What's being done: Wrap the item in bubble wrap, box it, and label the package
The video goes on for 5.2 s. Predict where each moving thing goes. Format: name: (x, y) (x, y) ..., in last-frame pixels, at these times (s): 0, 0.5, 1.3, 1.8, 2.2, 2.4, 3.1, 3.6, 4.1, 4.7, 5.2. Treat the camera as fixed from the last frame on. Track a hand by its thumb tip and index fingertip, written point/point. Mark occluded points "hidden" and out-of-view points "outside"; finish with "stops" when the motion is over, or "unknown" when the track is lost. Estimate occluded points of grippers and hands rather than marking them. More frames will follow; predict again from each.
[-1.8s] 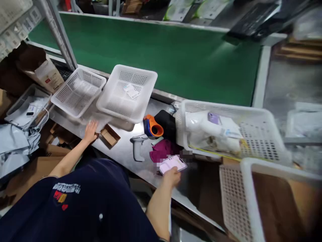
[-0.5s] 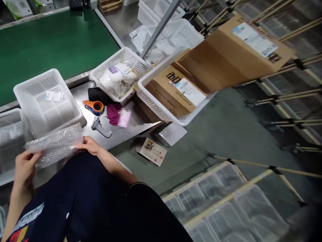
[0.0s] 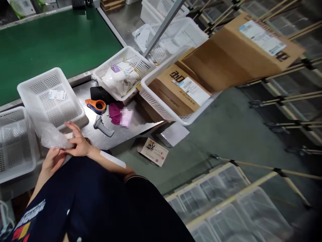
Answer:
bubble wrap bundle: (51, 136) (52, 134) (61, 129) (69, 146) (74, 142) (73, 145) (70, 145) (68, 147) (66, 136) (71, 147) (67, 160)
left hand: (60, 148)/(62, 146) (56, 137)/(60, 134) (67, 139)/(64, 139) (73, 154)/(70, 138) (76, 149)/(72, 140) (72, 150)/(71, 141) (68, 150)/(70, 140) (62, 146)/(63, 138) (45, 139)/(58, 135) (58, 147)/(61, 148) (39, 164)/(51, 161)
right hand: (62, 149)/(68, 146) (62, 146)/(70, 133) (67, 147)/(70, 134) (66, 151)/(70, 124) (71, 154)/(74, 128) (74, 148)/(74, 140) (73, 148)/(77, 143) (75, 149)/(78, 143) (75, 131)/(78, 127) (81, 147)/(83, 144) (85, 152)/(85, 155)

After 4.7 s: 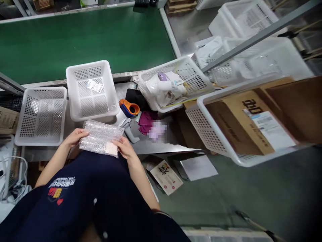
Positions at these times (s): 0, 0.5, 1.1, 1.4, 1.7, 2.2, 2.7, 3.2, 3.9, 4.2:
bubble wrap bundle: (101, 138) (98, 149) (107, 144) (107, 138) (105, 140) (98, 140) (102, 137) (102, 135) (98, 134) (97, 137)
left hand: (90, 133)/(90, 135) (74, 142)/(81, 143) (101, 147)/(102, 139) (93, 130)/(93, 123) (101, 145)/(102, 127) (98, 142)/(97, 133) (101, 138)/(100, 130) (99, 144)/(99, 140) (93, 134)/(93, 135) (89, 133)/(90, 131)
right hand: (110, 142)/(111, 139) (115, 148)/(112, 150) (112, 145)/(115, 130) (111, 140)/(114, 134) (103, 147)/(104, 137) (100, 144)/(99, 135) (108, 138)/(104, 135) (102, 142)/(103, 142) (104, 146)/(98, 139) (109, 140)/(106, 136)

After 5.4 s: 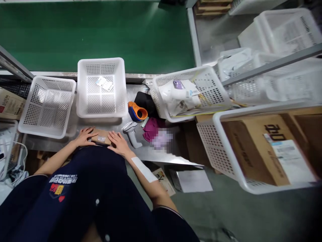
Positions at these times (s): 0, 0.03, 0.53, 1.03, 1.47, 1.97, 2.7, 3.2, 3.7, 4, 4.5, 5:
orange and blue tape dispenser: (137, 112) (137, 112) (137, 112) (137, 112) (139, 109) (152, 107) (102, 139) (102, 139) (104, 139) (105, 140) (108, 140) (111, 142)
left hand: (95, 142)/(97, 134) (96, 140)/(97, 133) (94, 133)/(92, 129) (96, 130)/(92, 130) (97, 129)/(94, 126) (99, 129)/(96, 127) (96, 129)/(98, 131) (100, 131)/(99, 135) (98, 131)/(97, 133) (94, 126)/(92, 128) (97, 125)/(95, 127) (98, 126)/(96, 127)
right hand: (109, 145)/(107, 136) (108, 143)/(106, 135) (108, 136)/(111, 130) (113, 130)/(114, 128) (135, 117)/(138, 115) (147, 110)/(145, 114) (106, 146)/(111, 147) (106, 146)/(110, 146) unknown

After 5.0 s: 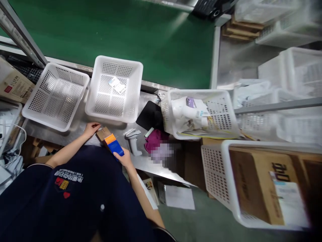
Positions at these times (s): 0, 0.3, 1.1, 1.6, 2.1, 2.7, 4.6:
small brown cardboard box: (103, 135) (103, 135) (103, 134) (103, 134) (103, 132) (106, 135) (110, 135)
orange and blue tape dispenser: (114, 145) (114, 145) (114, 144) (114, 143) (117, 147) (121, 151) (131, 149)
left hand: (102, 125)/(100, 125) (102, 124)/(100, 125) (100, 128)/(100, 125) (101, 128)/(102, 123) (101, 135)/(106, 127) (100, 134)/(106, 126) (108, 139)/(115, 134)

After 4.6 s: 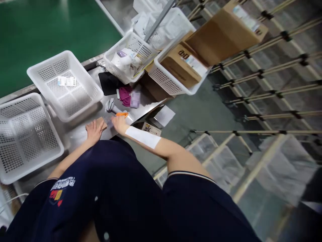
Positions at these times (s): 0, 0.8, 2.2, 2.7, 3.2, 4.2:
small brown cardboard box: (100, 126) (98, 126) (98, 139) hidden hidden (92, 141)
orange and blue tape dispenser: (121, 118) (151, 111) (150, 102) stops
white shipping label: (67, 81) (67, 81) (67, 81) (67, 84) (68, 87) (125, 133)
left hand: (101, 130)/(102, 121) (106, 128)/(104, 125) (91, 121)/(89, 126) unknown
right hand: (107, 125)/(110, 125) (151, 116)/(151, 116) (105, 108)/(102, 107) unknown

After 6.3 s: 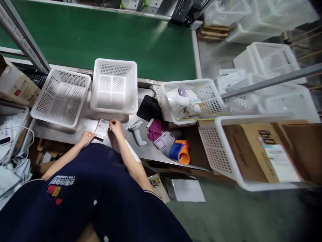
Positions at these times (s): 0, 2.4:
small brown cardboard box: (100, 135) (179, 140)
white shipping label: (102, 128) (184, 141)
left hand: (95, 135)/(93, 137) (140, 143)/(135, 145)
right hand: (110, 123)/(109, 123) (184, 149)/(199, 140)

